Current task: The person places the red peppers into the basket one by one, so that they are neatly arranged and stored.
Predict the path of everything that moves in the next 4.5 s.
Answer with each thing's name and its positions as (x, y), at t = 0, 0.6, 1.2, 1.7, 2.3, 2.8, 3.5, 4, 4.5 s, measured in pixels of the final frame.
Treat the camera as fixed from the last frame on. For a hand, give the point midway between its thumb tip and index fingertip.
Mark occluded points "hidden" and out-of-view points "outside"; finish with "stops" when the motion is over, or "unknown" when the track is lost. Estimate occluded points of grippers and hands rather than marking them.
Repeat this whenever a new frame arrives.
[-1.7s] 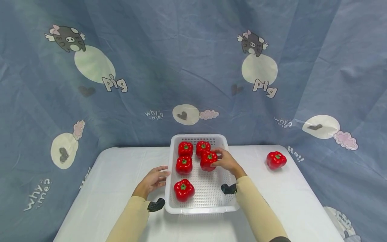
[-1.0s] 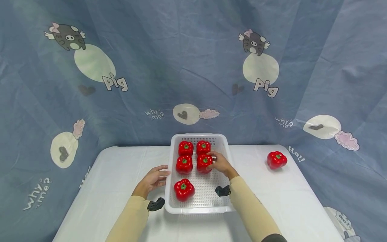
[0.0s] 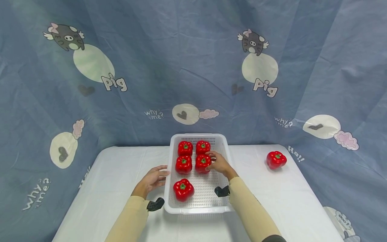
right hand: (200, 160) (203, 160) (216, 159) (228, 159) (250, 158) (268, 158) (275, 156) (274, 156) (270, 157)

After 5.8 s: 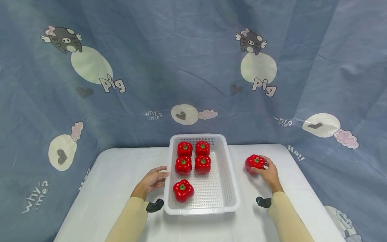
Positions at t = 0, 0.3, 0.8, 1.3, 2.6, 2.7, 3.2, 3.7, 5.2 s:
red bell pepper: (255, 164) (252, 163) (250, 161) (247, 161) (224, 167) (222, 167) (216, 171) (212, 176) (208, 184)
right hand: (250, 161) (248, 159) (246, 158) (243, 157) (220, 163) (218, 164) (210, 167) (207, 172) (203, 182)

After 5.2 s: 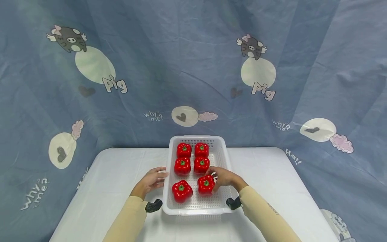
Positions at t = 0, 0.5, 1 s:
right hand: (202, 183) (203, 182) (208, 175)

